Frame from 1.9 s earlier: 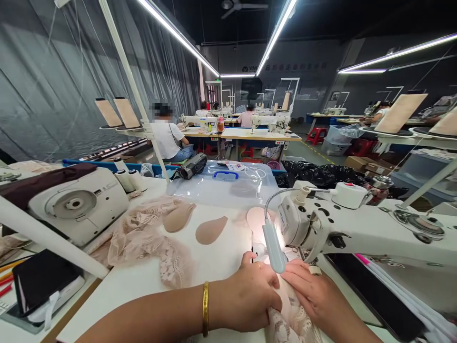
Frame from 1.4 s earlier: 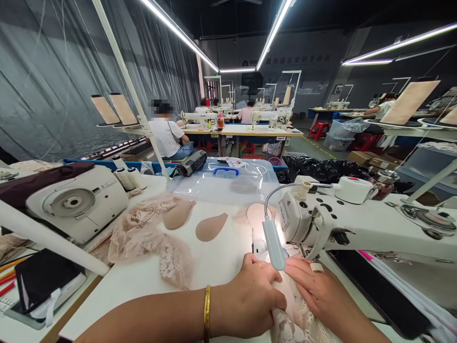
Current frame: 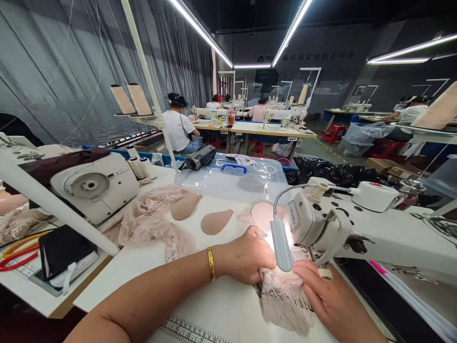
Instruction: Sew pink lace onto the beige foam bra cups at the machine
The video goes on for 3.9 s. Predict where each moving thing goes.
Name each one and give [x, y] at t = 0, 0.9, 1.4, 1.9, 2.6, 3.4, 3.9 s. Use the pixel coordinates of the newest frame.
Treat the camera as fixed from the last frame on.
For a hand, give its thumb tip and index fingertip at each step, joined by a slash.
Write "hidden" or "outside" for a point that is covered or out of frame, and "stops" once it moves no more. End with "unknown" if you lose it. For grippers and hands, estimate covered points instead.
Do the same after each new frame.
pink lace piece with foam cup: [283, 288] [274, 266] [279, 266] [274, 268] [275, 267] stops
left hand: [257, 268]/[257, 269] [259, 270]/[260, 265] [261, 307]/[256, 279] [256, 270]/[259, 277] [256, 260]/[256, 266] [256, 262]/[258, 267] [260, 263]/[259, 266]
right hand: [307, 279]/[293, 271] [288, 292]/[280, 273] [313, 279]/[301, 279] [296, 277]/[283, 270] [296, 274]/[284, 257] [303, 270]/[301, 262] [306, 273]/[303, 268]

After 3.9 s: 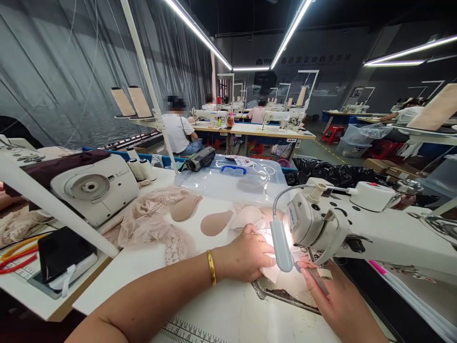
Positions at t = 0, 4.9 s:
pink lace piece with foam cup: [275, 264] [208, 275]
left hand: [260, 264]/[259, 267] [222, 339]/[209, 320]

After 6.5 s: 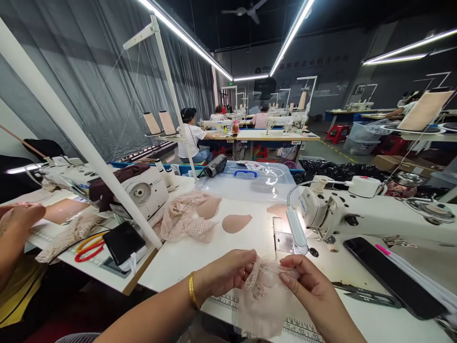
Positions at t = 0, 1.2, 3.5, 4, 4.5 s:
dark metal thread snips: [370, 296] [370, 296] [346, 282] [376, 294] [376, 294]
pink lace piece: [264, 297] [257, 284] hidden hidden [271, 240]
beige foam bra cup: [208, 207] [216, 205] hidden hidden [291, 232]
left hand: [263, 257]/[261, 271] [217, 203]/[219, 206] unknown
right hand: [282, 270]/[282, 268] [285, 256]/[283, 257] [363, 285]/[357, 271] unknown

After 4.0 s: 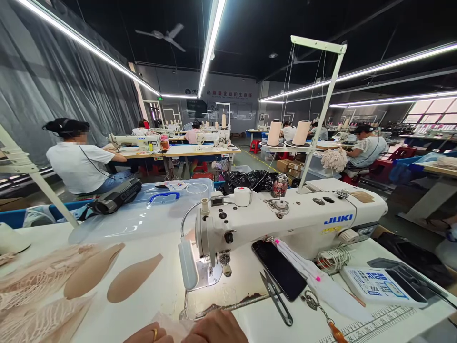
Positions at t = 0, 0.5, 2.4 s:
pink lace piece: hidden [156, 312] [208, 305]
beige foam bra cup: hidden [154, 306] [198, 295]

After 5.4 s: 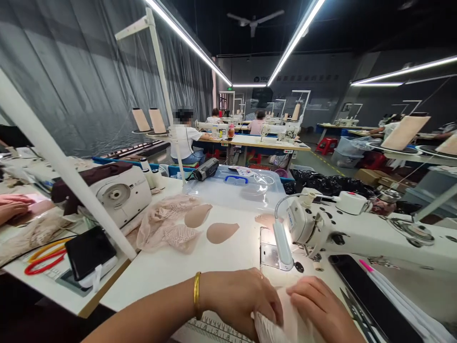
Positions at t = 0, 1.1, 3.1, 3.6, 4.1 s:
pink lace piece: [282, 324] [278, 298] [289, 279] [287, 276] [280, 266]
beige foam bra cup: [286, 305] [290, 280] [281, 264] stops
left hand: [266, 337]/[266, 335] [263, 289]/[266, 296] unknown
right hand: [288, 300]/[287, 302] [298, 277]/[283, 269] [304, 266]/[296, 267] [307, 274]/[294, 262] [295, 276]/[284, 265]

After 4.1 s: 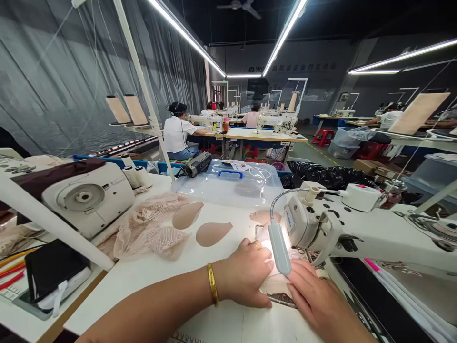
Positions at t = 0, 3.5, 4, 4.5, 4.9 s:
pink lace piece: [277, 272] [269, 245] [249, 240] stops
beige foam bra cup: [277, 267] [270, 230] [263, 241] stops
pink lace piece: hidden hidden hidden [220, 320] [237, 323]

